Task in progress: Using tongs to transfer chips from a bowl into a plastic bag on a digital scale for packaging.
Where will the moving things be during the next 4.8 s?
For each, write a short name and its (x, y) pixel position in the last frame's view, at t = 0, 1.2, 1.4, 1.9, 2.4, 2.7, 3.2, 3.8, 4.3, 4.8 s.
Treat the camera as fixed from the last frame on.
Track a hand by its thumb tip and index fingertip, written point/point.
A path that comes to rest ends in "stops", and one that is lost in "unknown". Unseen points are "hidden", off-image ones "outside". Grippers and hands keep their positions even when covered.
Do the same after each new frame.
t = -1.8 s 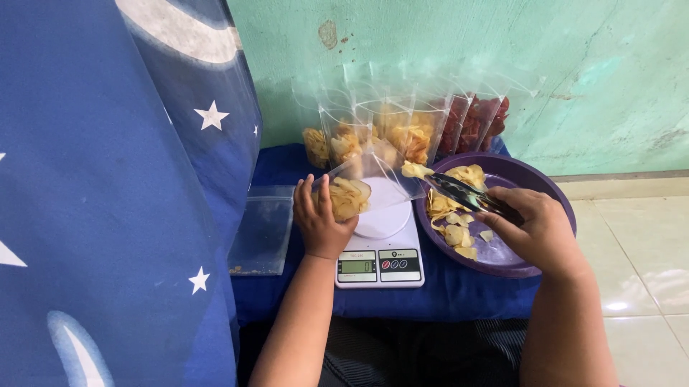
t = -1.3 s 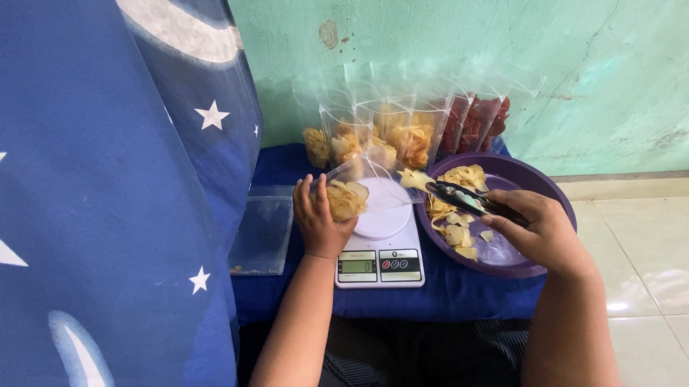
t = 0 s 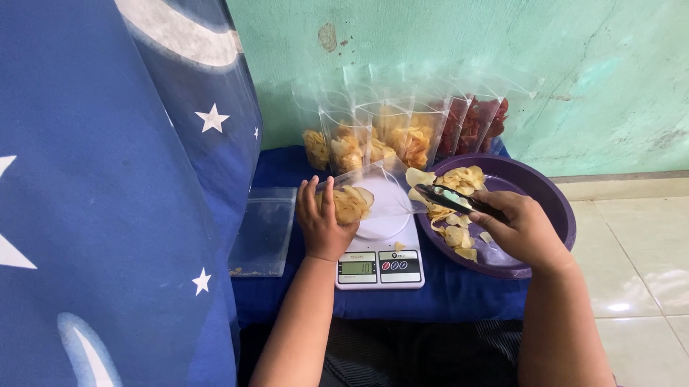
clear plastic zip bag of chips: (368, 196) (297, 181) (298, 178) (324, 180) (327, 179) (327, 180) (329, 179) (328, 179) (327, 179) (342, 183)
metal tongs: (463, 203) (490, 219) (474, 234) (464, 232) (464, 234) (462, 234) (471, 230) (459, 231) (506, 212) (505, 225)
left hand: (355, 216)/(332, 180) (334, 201)/(281, 189) (335, 202)/(278, 190) (346, 206)/(291, 183) (344, 207)/(291, 182) (344, 207)/(291, 182) (346, 206)/(292, 182) (347, 207)/(293, 183) (343, 206)/(291, 183) (344, 207)/(298, 180)
right hand: (475, 220)/(477, 199) (475, 237)/(474, 204) (473, 253)/(460, 227) (455, 248)/(448, 233) (455, 253)/(445, 234) (450, 249)/(441, 235) (466, 245)/(452, 230) (448, 242)/(437, 233) (497, 223)/(500, 200) (502, 241)/(496, 212)

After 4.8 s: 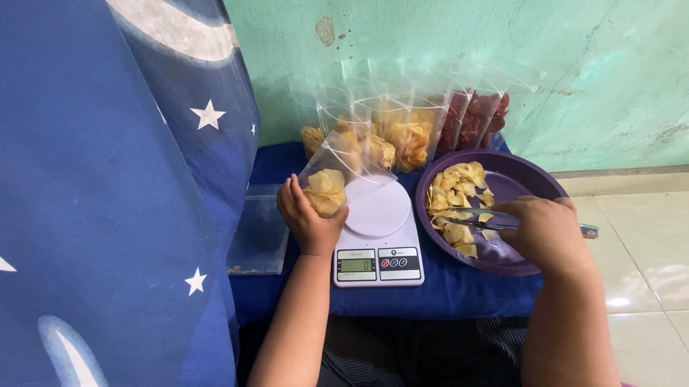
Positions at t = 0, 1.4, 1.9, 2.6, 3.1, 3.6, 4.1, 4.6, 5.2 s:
clear plastic zip bag of chips: (340, 180) (363, 188) (359, 191) (367, 201) (331, 181) (361, 166) stops
metal tongs: (506, 221) (458, 201) (459, 211) (461, 218) (469, 191) (491, 191) (488, 198) (489, 194) (495, 193)
left hand: (343, 204)/(295, 177) (346, 208)/(319, 176) (338, 207)/(320, 177) (347, 205)/(330, 177) (342, 201)/(290, 174) (391, 198)/(326, 162) (285, 189)/(290, 187) (300, 188)/(303, 188) (335, 195)/(321, 185)
right hand: (502, 238)/(497, 209) (473, 221)/(477, 216) (476, 227)/(474, 226) (474, 237)/(475, 222) (472, 218)/(487, 181) (498, 218)/(512, 186) (496, 224)/(509, 201) (498, 215)/(509, 201) (506, 211)/(513, 191)

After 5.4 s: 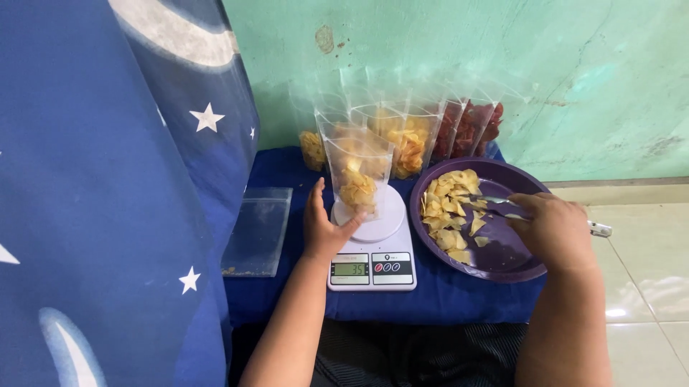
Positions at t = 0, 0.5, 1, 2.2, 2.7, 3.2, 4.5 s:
clear plastic zip bag of chips: (358, 176) (361, 176) (338, 189) (302, 175) (326, 176) (339, 183) (375, 198)
metal tongs: (527, 214) (523, 227) (521, 221) (482, 195) (513, 225) (511, 226) (461, 198)
left hand: (360, 214)/(319, 182) (388, 203)/(328, 173) (328, 198)/(300, 176) (332, 199)/(288, 186) (335, 203)/(291, 180) (338, 207)/(300, 180) (366, 223)/(339, 182)
right hand: (512, 224)/(515, 200) (512, 242)/(511, 215) (508, 230)/(512, 211) (485, 220)/(498, 195) (509, 245)/(517, 220) (508, 240)/(515, 228) (464, 218)/(461, 193)

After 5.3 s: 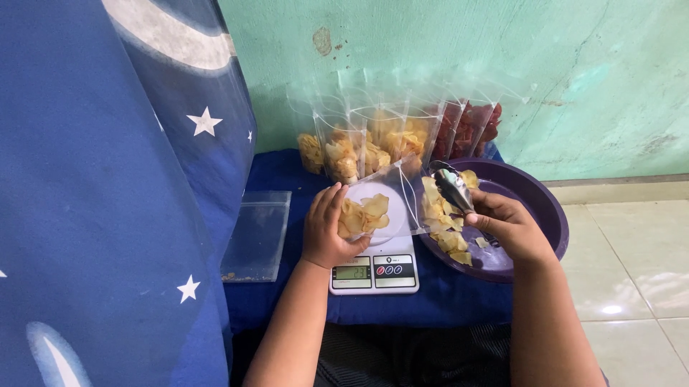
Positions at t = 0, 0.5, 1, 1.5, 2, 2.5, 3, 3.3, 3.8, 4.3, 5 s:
clear plastic zip bag of chips: (377, 207) (373, 197) (366, 170) (361, 176) (361, 176) (361, 176) (362, 168) (357, 163) (333, 203) (332, 203) (339, 205)
metal tongs: (462, 199) (461, 177) (478, 174) (497, 186) (502, 192) (512, 192) (499, 208) (503, 203) (502, 217) (505, 224) (498, 217)
left hand: (368, 235)/(347, 185) (368, 224)/(336, 182) (386, 207)/(326, 169) (287, 198)/(285, 194) (290, 195)/(297, 193) (304, 197)/(302, 193) (398, 187)/(322, 178) (372, 188)/(323, 168) (330, 222)/(295, 189) stops
right hand: (467, 221)/(462, 195) (463, 211)/(469, 179) (467, 201)/(487, 173) (496, 210)/(513, 187) (502, 213)/(524, 199) (516, 210)/(525, 202) (506, 232)/(522, 211) (509, 224)/(521, 206) (495, 227)/(492, 202) (508, 242)/(510, 220) (508, 239)/(512, 217)

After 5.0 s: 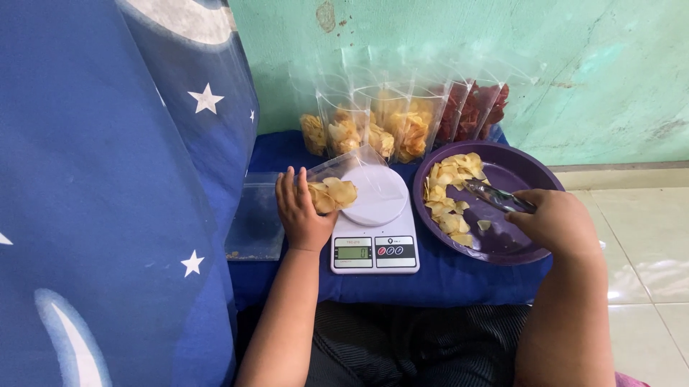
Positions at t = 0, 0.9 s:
metal tongs: (506, 201) (476, 190)
right hand: (515, 223)/(520, 200) (473, 206)/(475, 178)

